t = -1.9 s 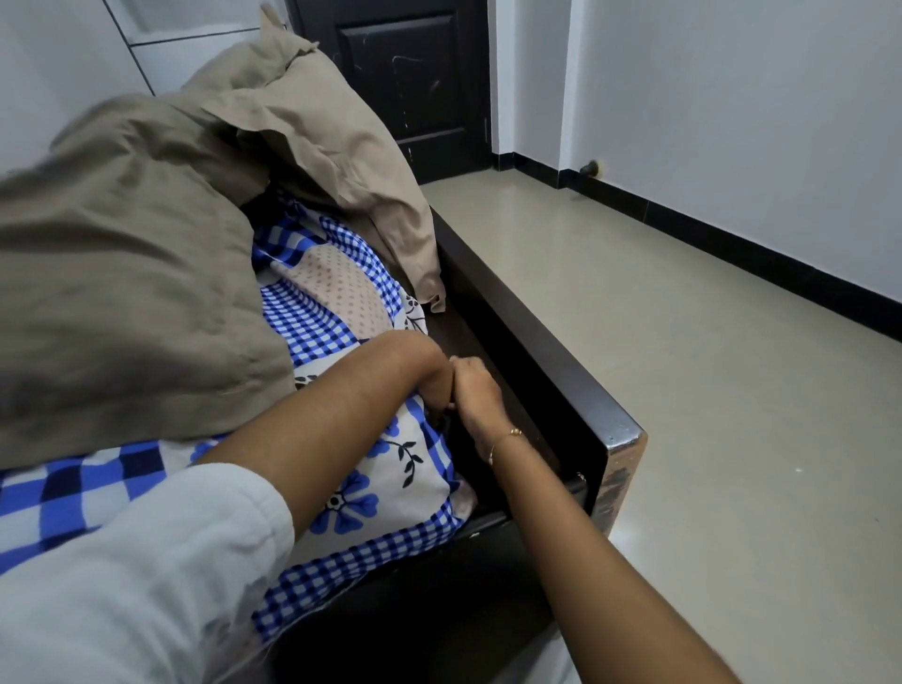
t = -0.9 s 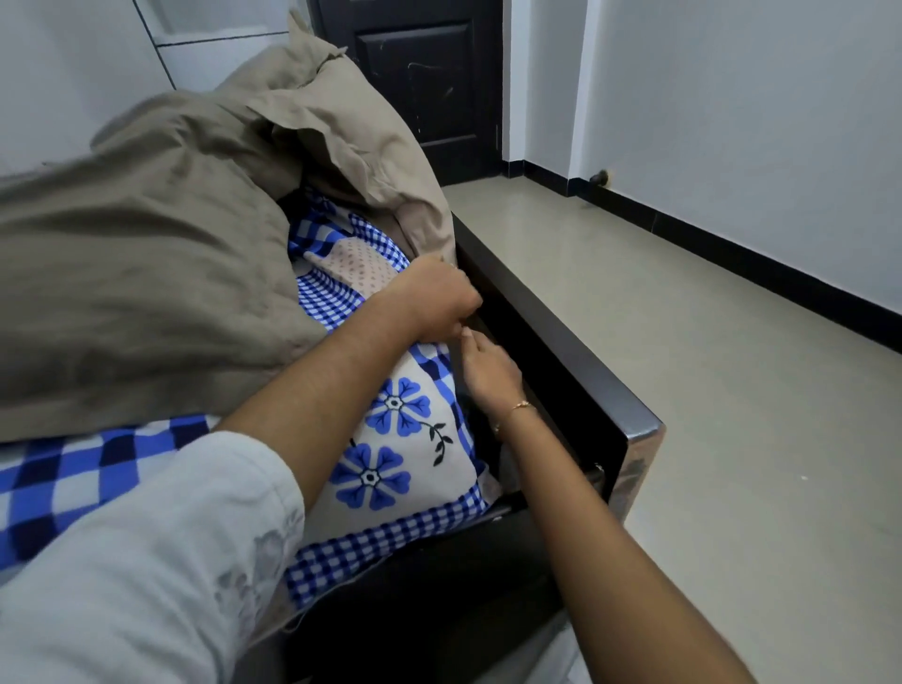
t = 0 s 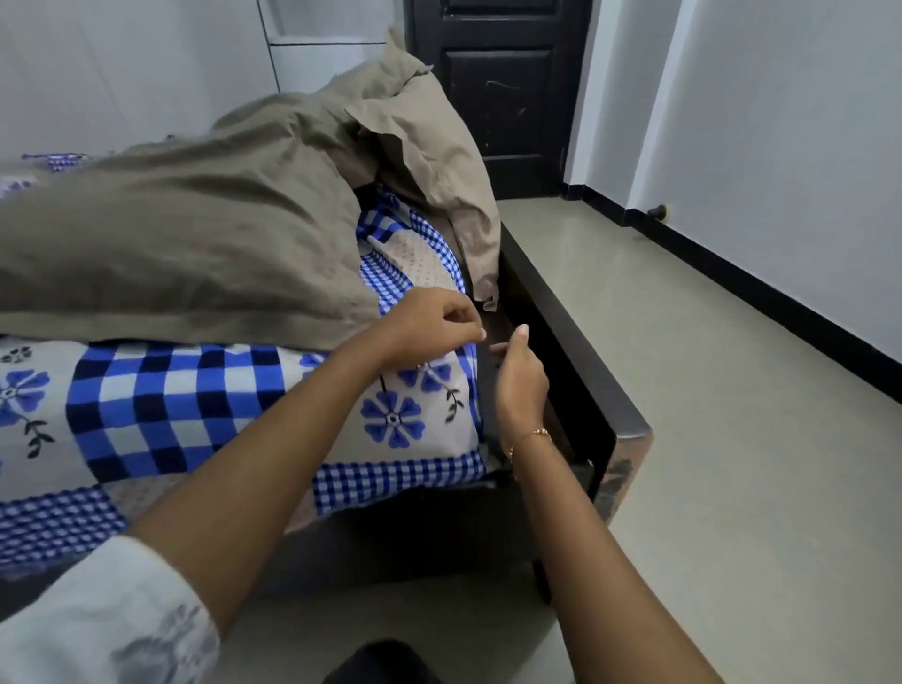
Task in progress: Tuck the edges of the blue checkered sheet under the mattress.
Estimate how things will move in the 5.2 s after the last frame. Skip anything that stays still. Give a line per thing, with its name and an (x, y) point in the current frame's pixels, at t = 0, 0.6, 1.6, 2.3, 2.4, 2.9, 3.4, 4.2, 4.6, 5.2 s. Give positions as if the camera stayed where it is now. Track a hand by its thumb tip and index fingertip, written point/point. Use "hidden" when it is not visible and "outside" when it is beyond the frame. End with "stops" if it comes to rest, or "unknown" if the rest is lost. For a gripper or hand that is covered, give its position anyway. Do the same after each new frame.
darker khaki pillow: (204, 226) (204, 226) (257, 259) (323, 249) (367, 286) (352, 296) (296, 267) stops
left hand: (480, 328)/(479, 332) (388, 113)/(397, 125) (116, 157)/(113, 182) (55, 41)/(77, 62) (161, 98)/(176, 112) (450, 61)/(441, 72) outside outside outside outside/(274, 8)
right hand: (522, 323)/(482, 348) (396, 108)/(365, 148) (270, 133)/(320, 153) outside outside (502, 16)/(528, 16) outside outside outside outside

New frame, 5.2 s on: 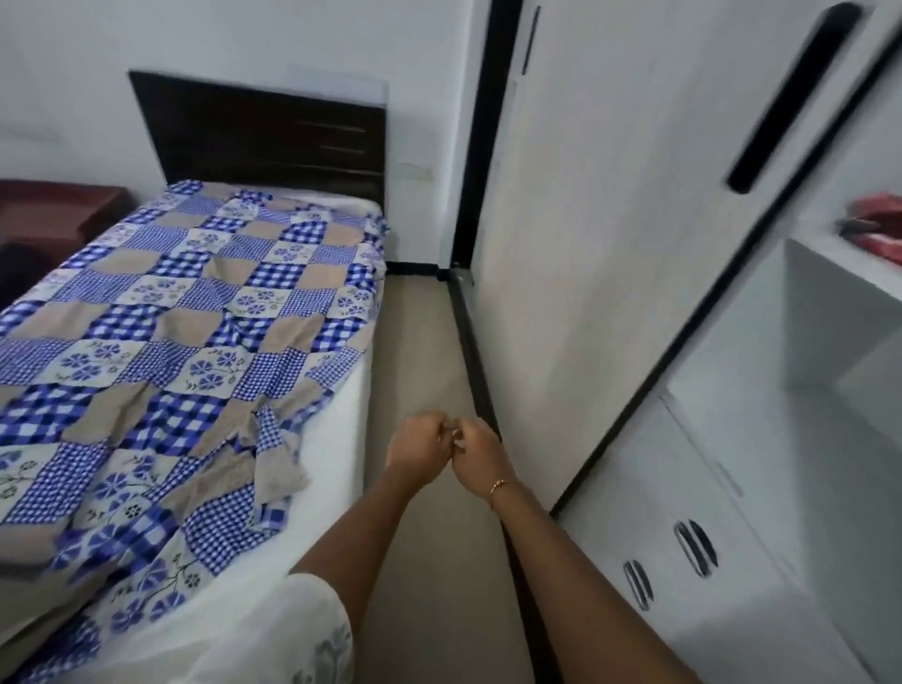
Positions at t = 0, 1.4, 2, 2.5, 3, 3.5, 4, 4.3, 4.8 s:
blue checkered patchwork sheet: (176, 346) (176, 346) (282, 217) (286, 216) (298, 214) (318, 210) (319, 216) (318, 213) (319, 207)
left hand: (443, 427)/(445, 438) (342, 217)/(341, 221) (358, 213)/(345, 219) (370, 212)/(360, 214) (373, 213)/(364, 207) (374, 206)/(370, 208) (373, 212)/(369, 216) stops
right hand: (458, 441)/(451, 434) (353, 214)/(352, 217) (354, 201)/(351, 208) (368, 206)/(363, 208) (380, 220)/(381, 221) (372, 213)/(370, 211) (372, 215)/(368, 222) (373, 217)/(368, 224) (369, 207)/(362, 219)

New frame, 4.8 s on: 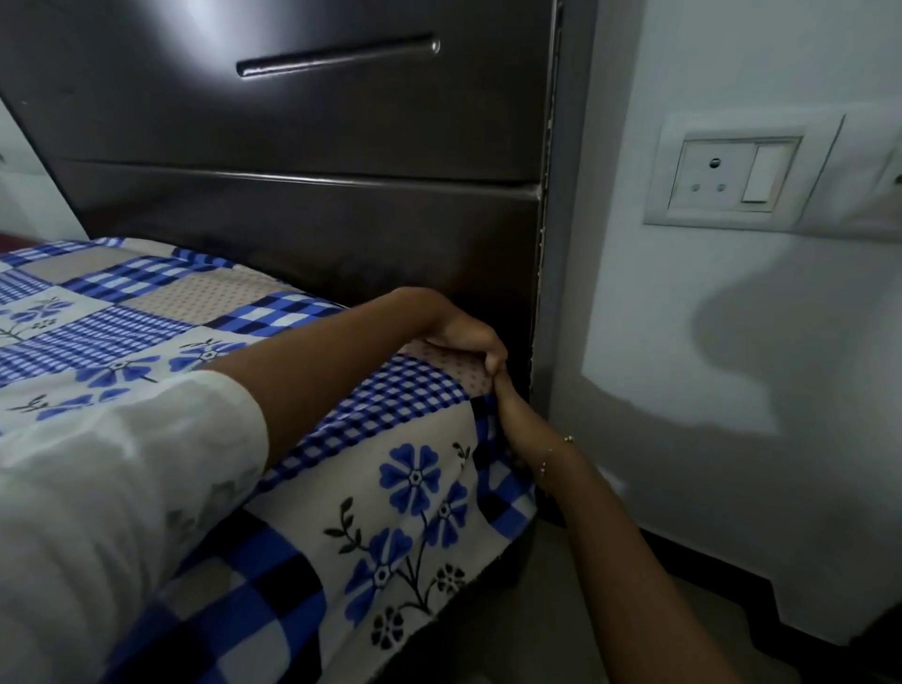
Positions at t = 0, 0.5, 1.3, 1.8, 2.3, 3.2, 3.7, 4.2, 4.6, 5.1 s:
blue checkered patchwork sheet: (162, 346) (164, 341) (266, 412) (249, 329) (235, 365) (139, 434) (13, 513) outside outside (30, 586)
left hand: (490, 371)/(486, 396) (491, 357)/(478, 383) (502, 325)/(497, 340) (481, 416)/(510, 392) (491, 477)/(488, 468) (398, 631)/(434, 551) (416, 602)/(441, 540) (447, 614)/(471, 600) (374, 618)/(423, 601) (483, 612)/(521, 604)
right hand: (491, 344)/(473, 379) (503, 369)/(476, 383) (492, 387)/(458, 403) (491, 394)/(463, 399) (489, 394)/(463, 398) (451, 522)/(455, 490) (447, 506)/(443, 491) (453, 486)/(461, 487) (422, 516)/(407, 539) (513, 513)/(513, 541)

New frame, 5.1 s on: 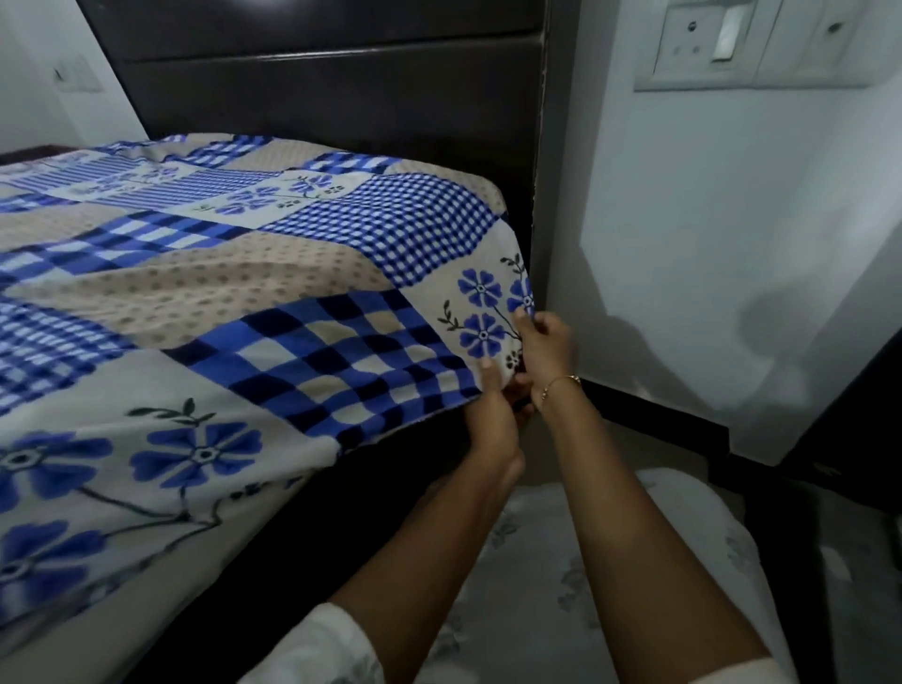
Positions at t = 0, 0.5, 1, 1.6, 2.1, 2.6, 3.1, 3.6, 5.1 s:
blue checkered patchwork sheet: (190, 310) (208, 310) (224, 310) (233, 305) (229, 306) (235, 303) (220, 288) stops
left hand: (489, 357)/(516, 359) (437, 365)/(484, 384) (480, 343)/(461, 308) (467, 313)/(475, 291) (457, 303)/(467, 318) (488, 309)/(500, 298) (518, 299)/(525, 299) (457, 128)/(449, 140) unknown
right hand: (514, 309)/(513, 328) (463, 330)/(470, 331) (457, 307)/(453, 312) (461, 312)/(463, 317) (447, 311)/(456, 334) (507, 309)/(496, 294) (505, 289)/(499, 303) (453, 174)/(454, 183) unknown

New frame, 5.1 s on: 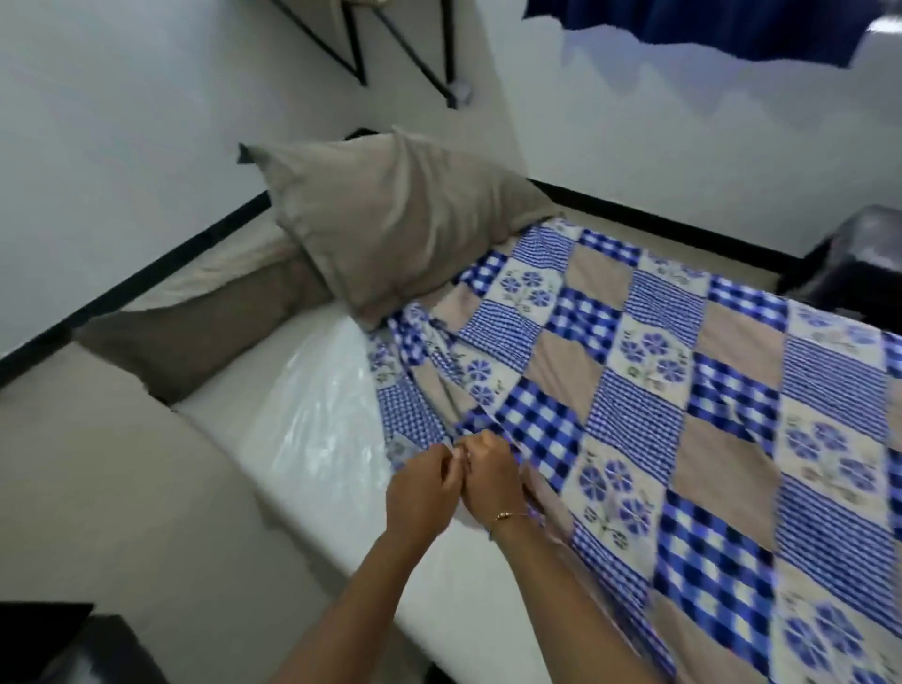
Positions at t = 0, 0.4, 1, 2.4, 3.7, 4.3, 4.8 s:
blue checkered patchwork sheet: (705, 437) (541, 355) (433, 392) (570, 482) (508, 415) stops
lighter beige pillow: (211, 317) (211, 317) (211, 317) hidden (253, 287) (230, 315) (184, 322)
left hand: (453, 446)/(448, 467) (367, 396)/(369, 399) (230, 395)/(246, 367) (286, 553)/(297, 533) (222, 248)/(226, 246) (210, 260)/(214, 283) (157, 234)/(186, 269)
right hand: (459, 448)/(454, 454) (390, 400)/(408, 389) (252, 395)/(237, 397) (389, 598)/(391, 615) (222, 283)/(236, 286) (231, 278)/(228, 268) (184, 254)/(178, 249)

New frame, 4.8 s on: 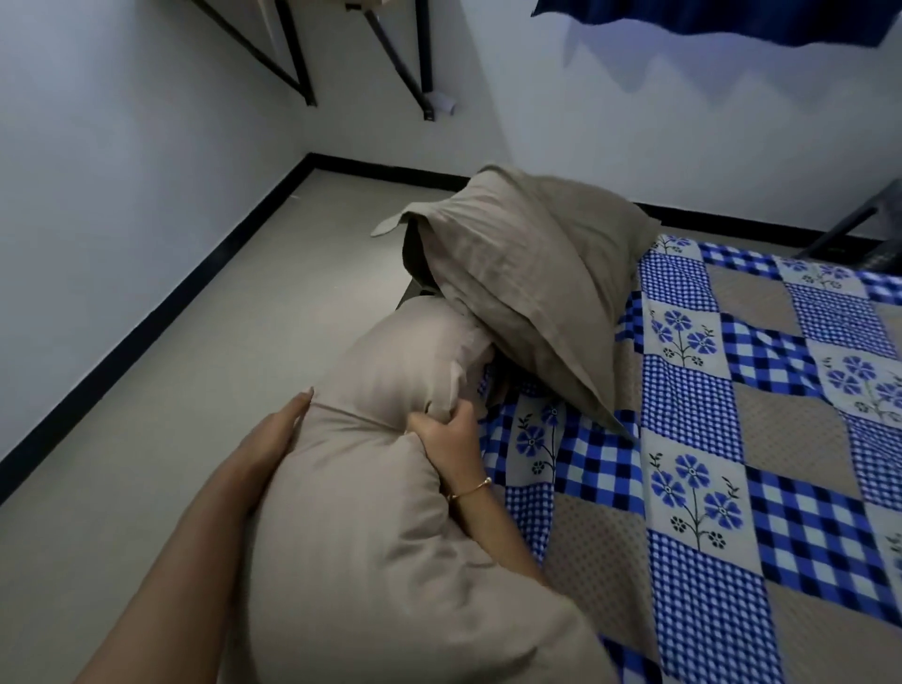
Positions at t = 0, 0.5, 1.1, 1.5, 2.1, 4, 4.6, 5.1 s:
blue checkered patchwork sheet: (761, 465) (761, 465) (761, 465) (761, 465) (807, 390) hidden (441, 487) (461, 510)
darker khaki pillow: (536, 275) (536, 275) (536, 275) (536, 275) (536, 275) hidden (454, 284) (463, 321)
lighter beige pillow: (381, 508) (318, 402) (535, 378) (609, 399) (655, 385) stops
left hand: (314, 382)/(325, 414) (207, 406)/(269, 409) (500, 316)/(486, 334) (680, 370)/(638, 364) (456, 506)/(434, 502) unknown
right hand: (408, 416)/(425, 417) (419, 437)/(401, 430) (690, 334)/(767, 350) (776, 372)/(778, 357) (484, 487)/(470, 471) unknown

